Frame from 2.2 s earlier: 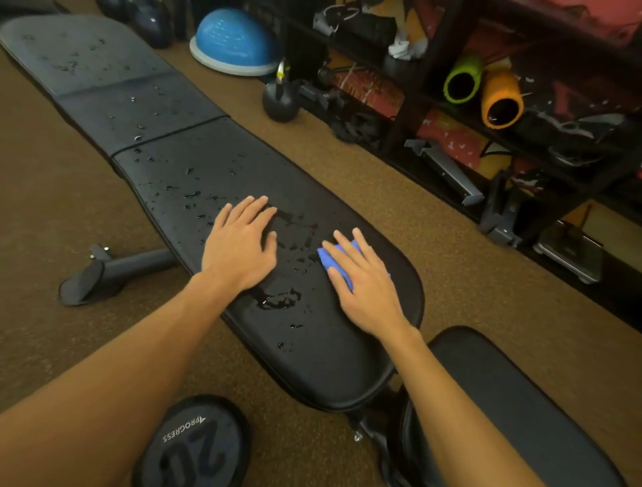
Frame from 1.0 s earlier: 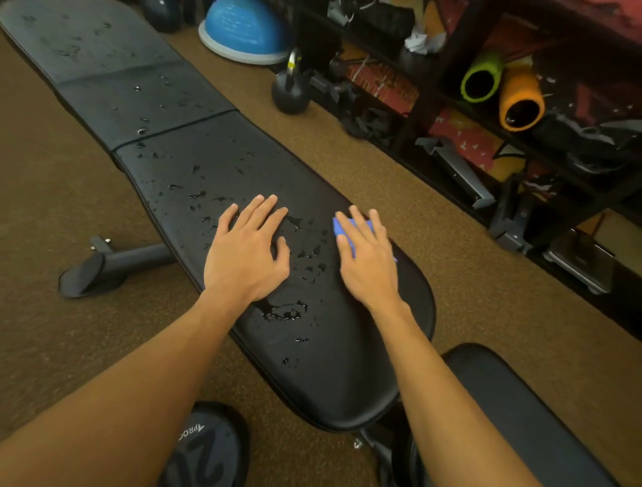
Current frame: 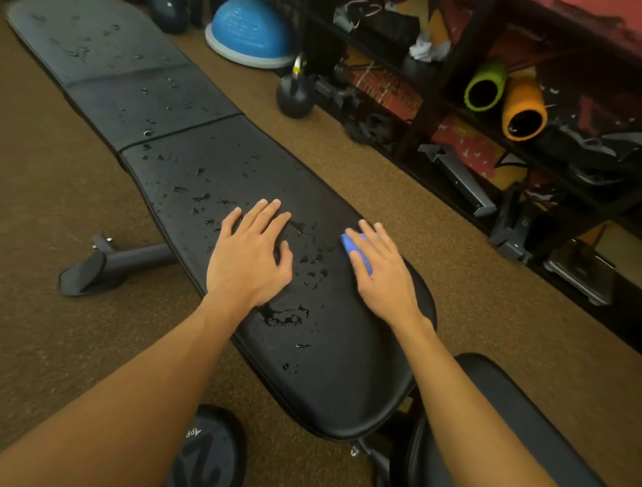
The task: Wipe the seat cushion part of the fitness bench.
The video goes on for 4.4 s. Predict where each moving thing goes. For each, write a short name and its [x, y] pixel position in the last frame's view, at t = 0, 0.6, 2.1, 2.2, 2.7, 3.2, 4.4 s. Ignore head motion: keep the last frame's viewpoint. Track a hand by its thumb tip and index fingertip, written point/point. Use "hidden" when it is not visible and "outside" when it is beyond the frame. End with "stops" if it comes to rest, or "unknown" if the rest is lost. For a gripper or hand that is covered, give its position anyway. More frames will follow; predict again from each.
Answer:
blue cloth: [358, 251] [335, 221] [336, 222] [315, 230] [316, 247] [337, 228] [351, 246]
right hand: [355, 250]/[352, 228] [330, 223]/[329, 202] [333, 221]/[332, 200] [310, 234]/[303, 210] [315, 251]/[304, 226] [333, 227]/[331, 205] [350, 247]/[348, 224]

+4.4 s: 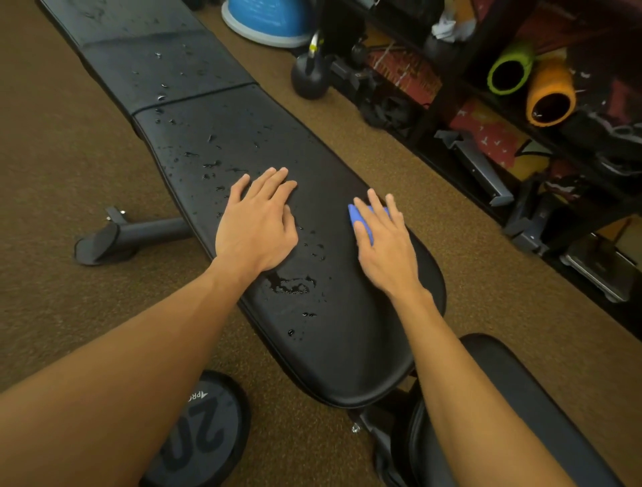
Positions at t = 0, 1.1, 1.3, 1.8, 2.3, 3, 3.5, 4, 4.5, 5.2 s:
blue cloth: [362, 220] [334, 236] [348, 230] [326, 265] [341, 263] [302, 237] [310, 245] [319, 224] [312, 204] [313, 217]
left hand: [287, 204]/[289, 180] [270, 208]/[280, 183] [262, 202]/[261, 176] [264, 196]/[248, 164] [262, 193]/[248, 163] [259, 192]/[247, 163] [257, 192]/[247, 164] [253, 192]/[248, 165] [248, 193]/[248, 168] [246, 193]/[248, 169]
right hand: [361, 220]/[360, 197] [335, 240]/[327, 213] [345, 231]/[345, 206] [325, 272]/[318, 242] [339, 265]/[333, 238] [301, 244]/[292, 215] [309, 249]/[299, 221] [318, 225]/[316, 200] [309, 205]/[310, 181] [312, 217]/[306, 192]

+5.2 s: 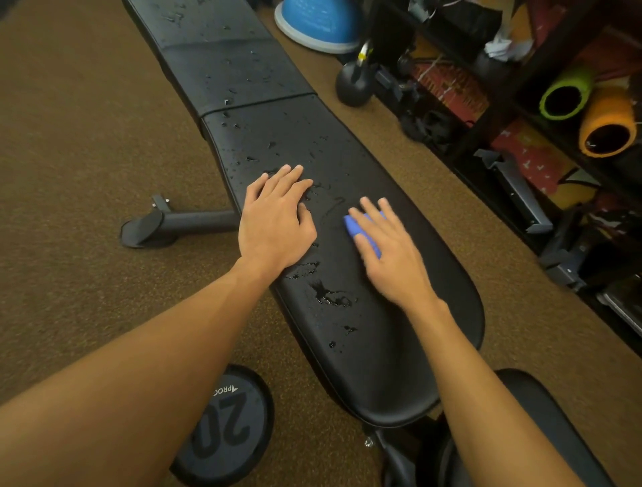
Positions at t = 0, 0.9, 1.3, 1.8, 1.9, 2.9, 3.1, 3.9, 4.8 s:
blue cloth: [361, 232] [359, 217] [371, 283] [380, 278] [360, 278] [360, 306] [351, 269] [359, 276] [340, 259]
left hand: [301, 202]/[304, 178] [298, 204]/[305, 178] [303, 206]/[306, 179] [302, 207]/[304, 182] [302, 207]/[305, 181] [302, 206]/[306, 184] [301, 208]/[307, 183] [295, 177]/[297, 157] [288, 175]/[296, 156]
right hand: [361, 232]/[357, 207] [358, 218]/[358, 194] [370, 285]/[365, 255] [379, 280]/[380, 252] [356, 283]/[357, 252] [359, 312]/[354, 279] [346, 274]/[348, 245] [355, 278]/[357, 249] [337, 261]/[337, 232]

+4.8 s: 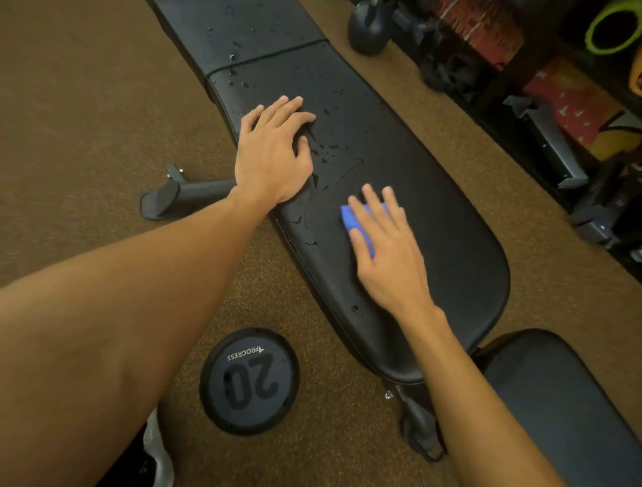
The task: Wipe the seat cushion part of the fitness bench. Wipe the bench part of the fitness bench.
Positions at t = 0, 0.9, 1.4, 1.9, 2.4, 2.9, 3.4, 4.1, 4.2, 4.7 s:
blue cloth: [359, 224] [353, 205] [346, 211] [338, 275] [345, 296] [358, 266] [323, 233] [343, 238] [343, 269] [367, 306]
left hand: [302, 136]/[309, 115] [298, 135]/[307, 115] [300, 136]/[308, 116] [301, 138]/[309, 117] [305, 144]/[307, 117] [304, 144]/[306, 118] [299, 147]/[305, 116] [294, 154]/[303, 124] [289, 162]/[301, 135] [362, 269]/[366, 257]
right hand: [356, 226]/[355, 196] [350, 206]/[351, 178] [343, 215]/[342, 185] [335, 282]/[329, 247] [345, 302]/[340, 265] [355, 271]/[355, 237] [320, 239]/[325, 205] [337, 246]/[344, 211] [334, 276]/[341, 237] [377, 282]/[386, 285]

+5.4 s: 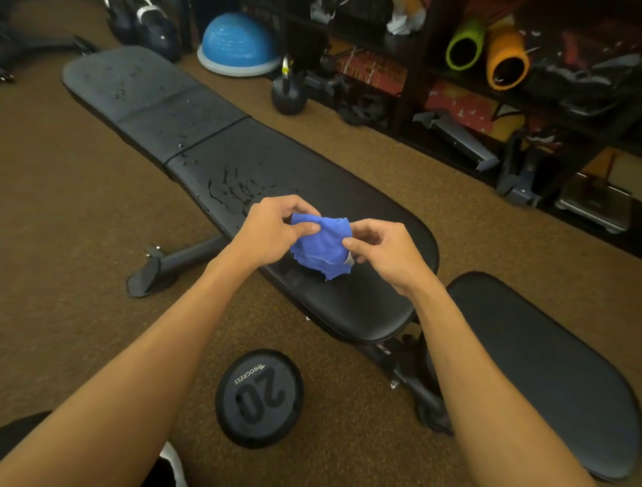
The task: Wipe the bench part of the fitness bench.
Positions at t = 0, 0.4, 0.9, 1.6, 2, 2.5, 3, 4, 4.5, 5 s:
blue cloth: [323, 245] [330, 229] [339, 230] [334, 253] [338, 256] [325, 266] [297, 237] [261, 269] [275, 286] [326, 330]
left hand: [314, 227]/[317, 220] [322, 230]/[320, 227] [327, 220]/[321, 226] [317, 227]/[329, 231] [327, 247]/[324, 233] [276, 231]/[282, 228] [245, 201]/[248, 181] [232, 220]/[229, 197] stops
right hand: [346, 241]/[340, 231] [353, 230]/[349, 220] [344, 243]/[348, 229] [333, 237]/[343, 212] [346, 237]/[346, 230] [327, 259]/[333, 236] [295, 238]/[304, 215] [261, 278]/[260, 246] [275, 298]/[282, 257] [328, 337]/[332, 301]

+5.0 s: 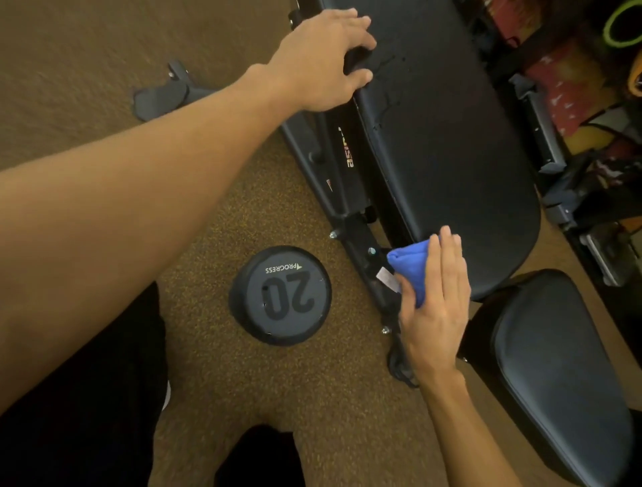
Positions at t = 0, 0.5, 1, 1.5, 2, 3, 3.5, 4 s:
blue cloth: [412, 265] [375, 221] [422, 286] [365, 175] [347, 128] [334, 98] [355, 139] [342, 113]
left hand: [370, 68]/[374, 30] [373, 63]/[375, 35] [371, 62]/[376, 29] [364, 59]/[370, 24] [354, 37]/[367, 17] [334, 11]/outside [335, 12]/outside [335, 11]/outside
right hand: [407, 273]/[441, 239] [395, 233]/[402, 196] [422, 287]/[451, 259] [368, 185]/[389, 141] [350, 144]/[380, 87] [340, 115]/[366, 58] [351, 151]/[387, 105] [341, 137]/[374, 85]

